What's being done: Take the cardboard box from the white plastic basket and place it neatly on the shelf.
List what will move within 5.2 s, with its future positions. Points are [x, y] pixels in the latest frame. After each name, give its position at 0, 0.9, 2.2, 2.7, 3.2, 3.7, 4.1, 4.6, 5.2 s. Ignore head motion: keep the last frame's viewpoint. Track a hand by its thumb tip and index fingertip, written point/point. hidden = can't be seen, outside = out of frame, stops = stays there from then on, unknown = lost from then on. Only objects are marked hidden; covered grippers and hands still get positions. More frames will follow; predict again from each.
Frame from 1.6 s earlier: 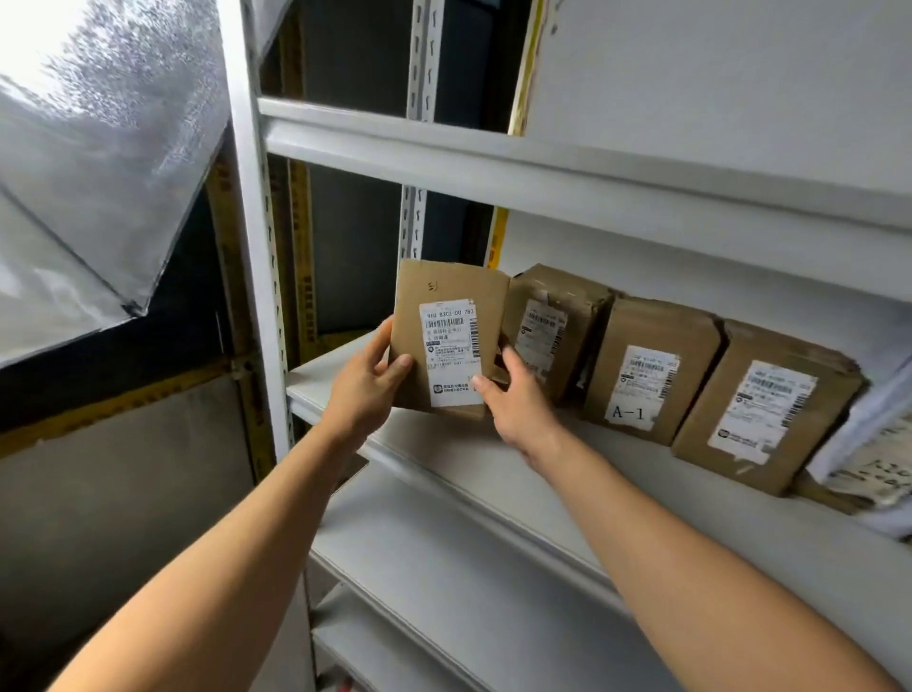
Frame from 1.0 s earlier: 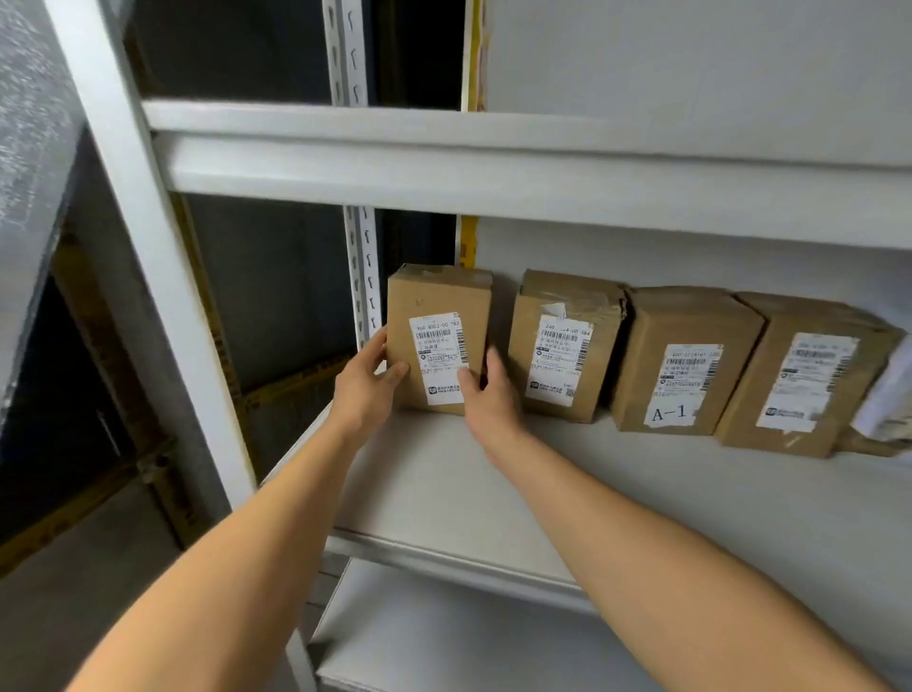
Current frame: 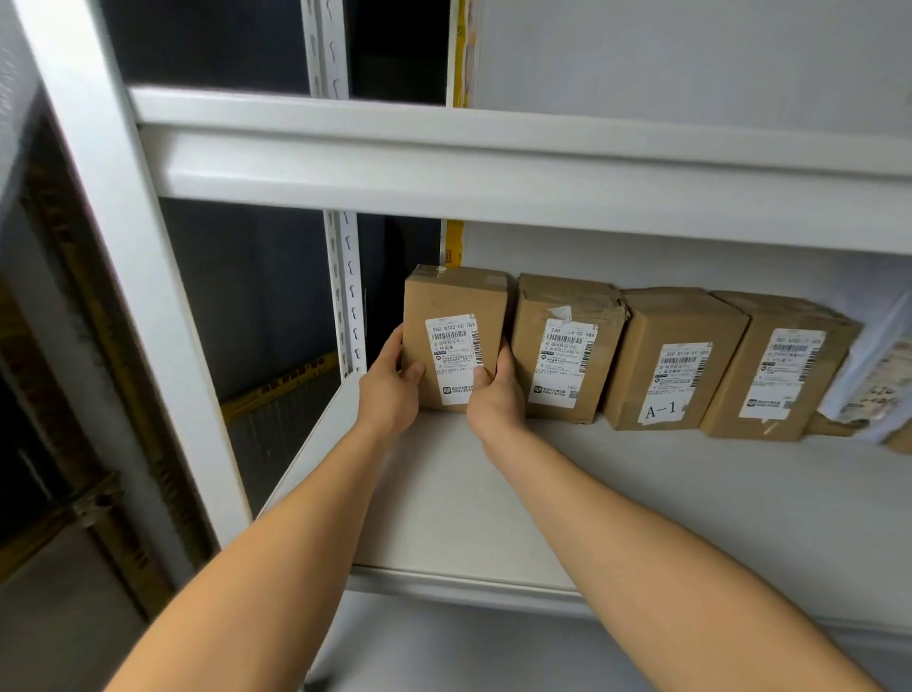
cardboard box with white shipping label: [456, 340] [511, 352] hidden hidden hidden hidden hidden hidden hidden
left hand: [415, 368]/[408, 325] [652, 448]/[632, 431] unknown
right hand: [481, 367]/[504, 337] [751, 465]/[726, 441] unknown

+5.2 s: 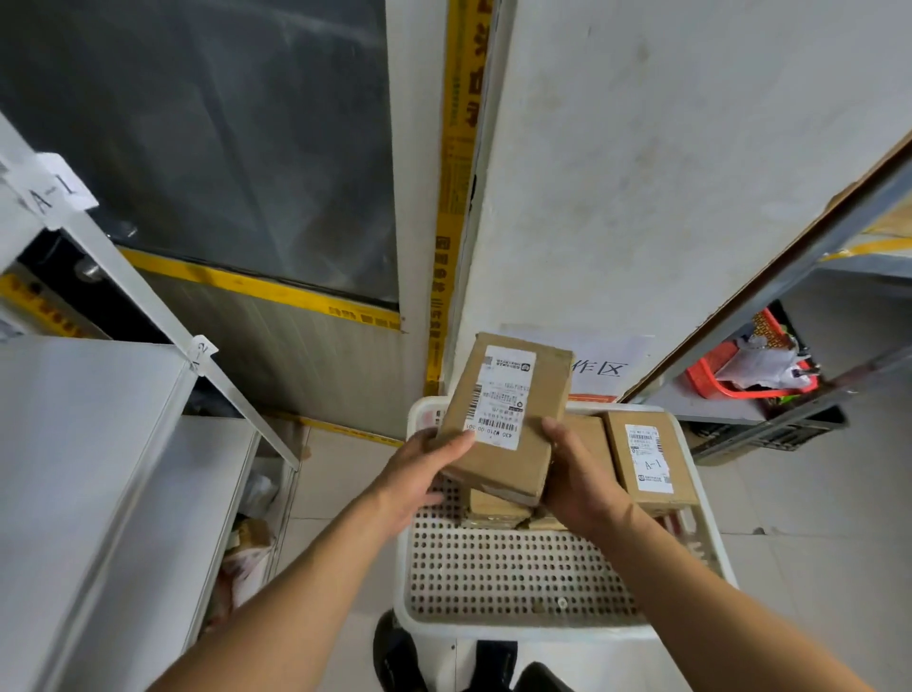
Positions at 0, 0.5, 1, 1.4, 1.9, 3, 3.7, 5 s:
taped cardboard box with white shipping label: [506, 417] [474, 464] [446, 434] [328, 416] outside outside outside outside
left hand: [478, 437]/[464, 432] [459, 443]/[450, 405] [394, 401]/[331, 375] [319, 484]/[282, 442] outside outside outside outside
right hand: [538, 423]/[519, 419] [499, 421]/[492, 363] [483, 414]/[466, 399] [388, 423]/[363, 400] outside outside outside outside

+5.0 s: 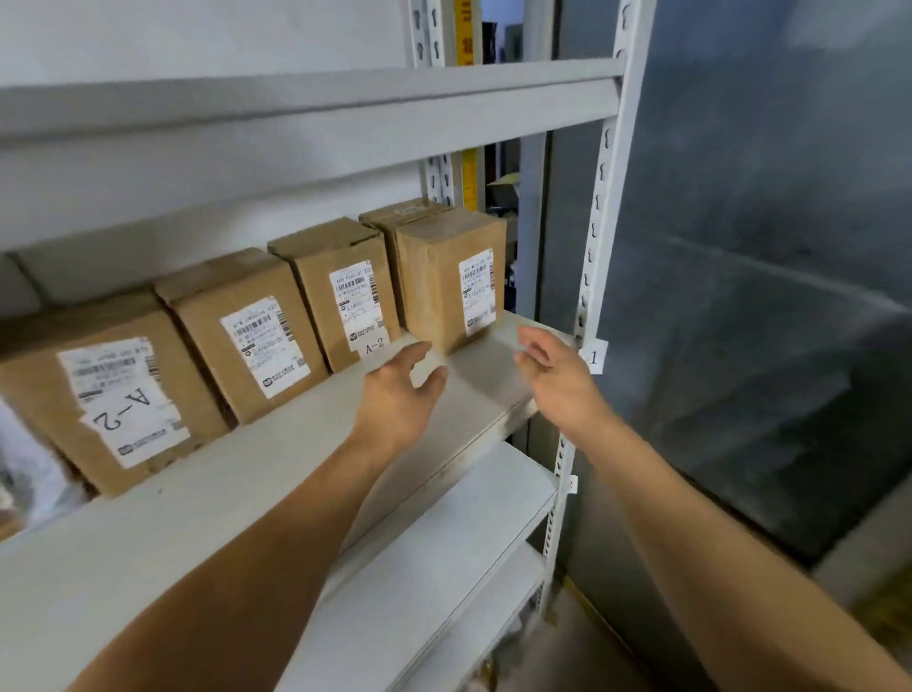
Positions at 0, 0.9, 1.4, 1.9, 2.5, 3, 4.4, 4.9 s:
left hand: [443, 366]/[429, 345] outside outside outside outside outside outside outside
right hand: [517, 354]/[515, 331] outside outside outside outside outside outside outside

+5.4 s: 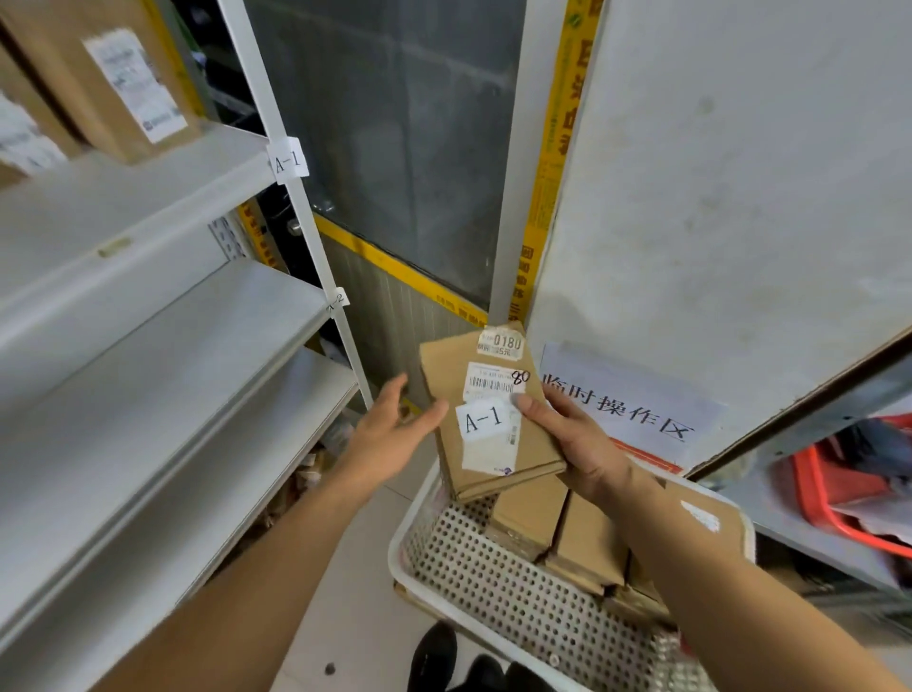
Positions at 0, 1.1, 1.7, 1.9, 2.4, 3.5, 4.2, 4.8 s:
cardboard box with A-1 and 0180 stickers: [492, 414] [155, 314] outside outside outside outside outside outside
left hand: [449, 398]/[410, 368] [89, 335]/[37, 279] outside outside outside outside [20, 249]/[37, 232] [362, 416]/[372, 392]
right hand: [517, 404]/[516, 390] [202, 308]/[210, 266] outside outside [66, 125]/[66, 96] [59, 114]/[71, 96] [127, 249]/[133, 235] [442, 458]/[453, 439]

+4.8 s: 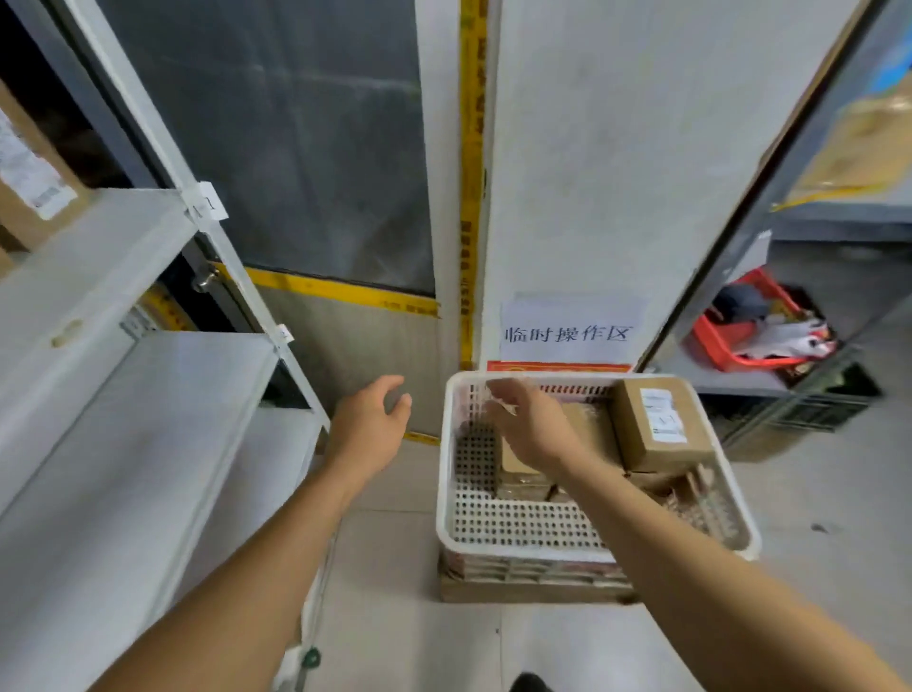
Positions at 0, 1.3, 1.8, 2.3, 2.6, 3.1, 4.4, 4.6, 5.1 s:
cardboard box with A-1 shipping label: [661, 421] [675, 395] [669, 388] [614, 353] [558, 319] [461, 301] outside outside outside
left hand: [406, 394]/[400, 375] [656, 418]/[628, 418] [644, 412]/[619, 415] [584, 390]/[577, 368] [531, 361]/[529, 338] [420, 356]/[390, 318] outside outside outside
right hand: [487, 400]/[485, 386] [685, 424]/[700, 413] [688, 409]/[691, 407] [641, 385]/[639, 379] [589, 354]/[581, 339] [485, 335]/[474, 306] outside outside outside

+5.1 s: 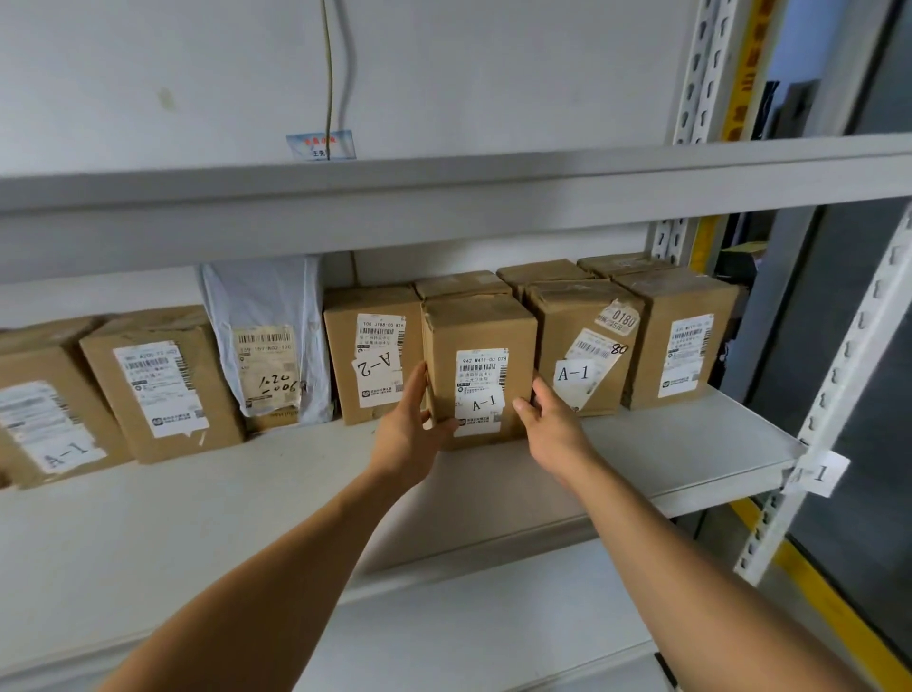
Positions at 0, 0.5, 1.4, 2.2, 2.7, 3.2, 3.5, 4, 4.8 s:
cardboard box with A-1 shipping label: [479, 371] [481, 367] [434, 381] [434, 381] hidden hidden hidden hidden hidden
left hand: [459, 426]/[433, 359] [455, 426]/[434, 360] [469, 551]/[481, 538] unknown
right hand: [516, 397]/[515, 376] [519, 399]/[518, 373] [597, 627]/[589, 590] unknown

